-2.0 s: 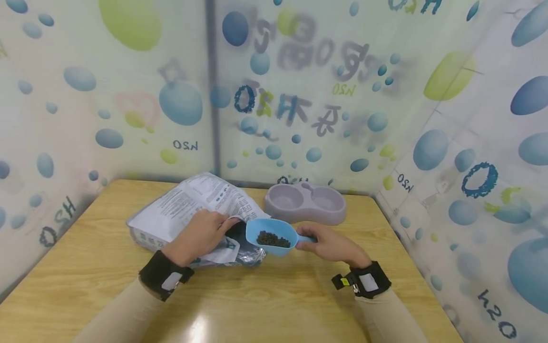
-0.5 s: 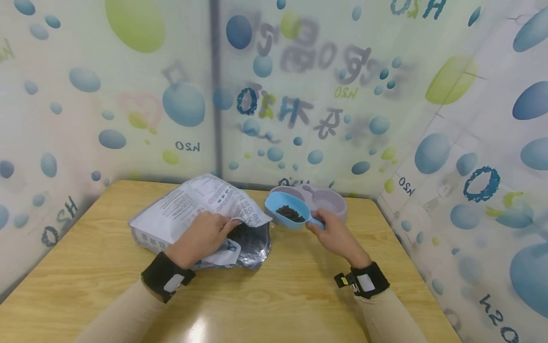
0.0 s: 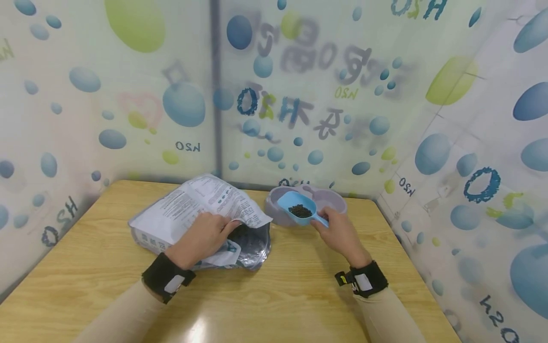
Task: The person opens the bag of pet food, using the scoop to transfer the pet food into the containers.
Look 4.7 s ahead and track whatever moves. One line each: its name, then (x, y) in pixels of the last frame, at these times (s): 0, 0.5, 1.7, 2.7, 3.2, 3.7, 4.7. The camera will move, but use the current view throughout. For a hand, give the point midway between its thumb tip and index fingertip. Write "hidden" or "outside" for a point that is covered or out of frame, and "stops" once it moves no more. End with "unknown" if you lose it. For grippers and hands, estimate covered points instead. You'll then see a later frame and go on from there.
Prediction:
blue plastic scoop: (299, 208) (304, 207) (302, 199) (303, 197) (302, 196) (301, 197) (294, 200)
right hand: (310, 222) (314, 217) (311, 203) (313, 200) (309, 194) (310, 198) (309, 210)

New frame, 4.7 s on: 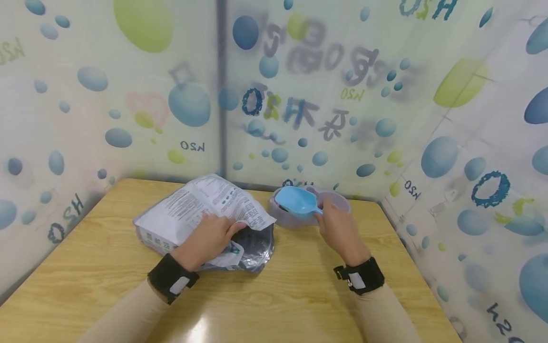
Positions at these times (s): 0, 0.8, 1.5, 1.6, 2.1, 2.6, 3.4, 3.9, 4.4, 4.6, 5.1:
blue plastic scoop: (298, 201) (284, 234) (273, 248) (270, 247) (266, 246) (259, 241) stops
right hand: (313, 211) (302, 237) (287, 248) (284, 248) (274, 245) (267, 243) (262, 243) (261, 242) (262, 244) (264, 246) (268, 251)

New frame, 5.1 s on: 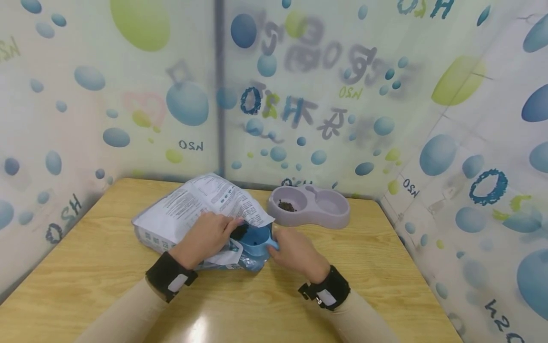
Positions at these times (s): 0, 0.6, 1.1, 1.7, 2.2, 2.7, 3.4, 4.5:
blue plastic scoop: (255, 239) (255, 240) (256, 241) (263, 244) (267, 244) (273, 243) (281, 246) (289, 229)
right hand: (267, 250) (268, 252) (269, 253) (279, 255) (284, 255) (292, 254) (302, 254) (307, 242)

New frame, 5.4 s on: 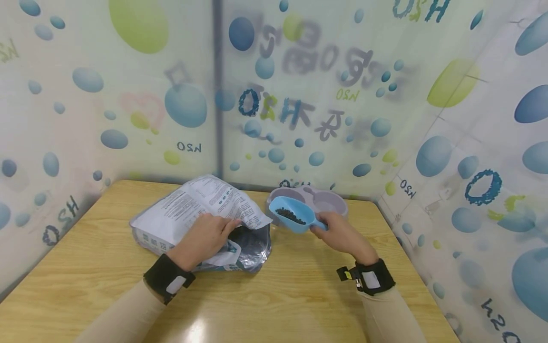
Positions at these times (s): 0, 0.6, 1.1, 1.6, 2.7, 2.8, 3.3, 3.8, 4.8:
blue plastic scoop: (295, 214) (303, 206) (306, 202) (305, 204) (305, 199) stops
right hand: (308, 230) (318, 221) (318, 217) (316, 210) (312, 203) stops

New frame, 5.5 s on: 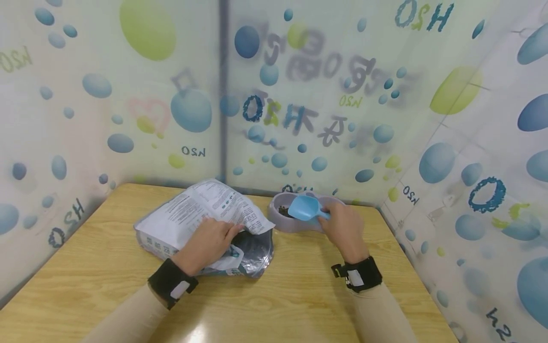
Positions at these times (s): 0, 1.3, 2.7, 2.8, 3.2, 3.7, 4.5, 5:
blue plastic scoop: (307, 209) (297, 227) (287, 250) (285, 251) (270, 254) (264, 253) (252, 244) (251, 245)
right hand: (316, 214) (310, 228) (301, 251) (297, 251) (284, 251) (276, 250) (259, 246) (257, 247)

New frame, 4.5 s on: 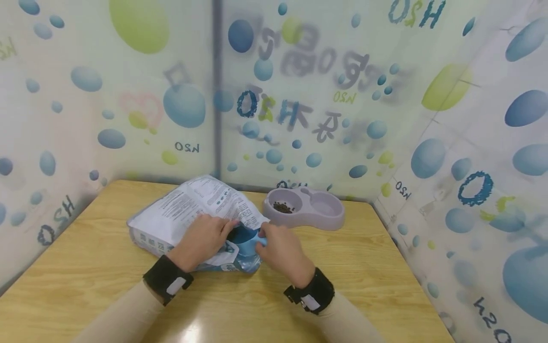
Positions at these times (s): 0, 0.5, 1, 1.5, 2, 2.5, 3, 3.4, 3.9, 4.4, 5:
blue plastic scoop: (247, 240) (246, 241) (247, 241) (250, 242) (251, 242) (254, 245) (256, 246) (257, 246) (263, 246) (268, 245) (272, 245)
right hand: (254, 242) (252, 243) (256, 245) (260, 250) (264, 251) (268, 255) (270, 257) (273, 257) (281, 255) (287, 255) (293, 253)

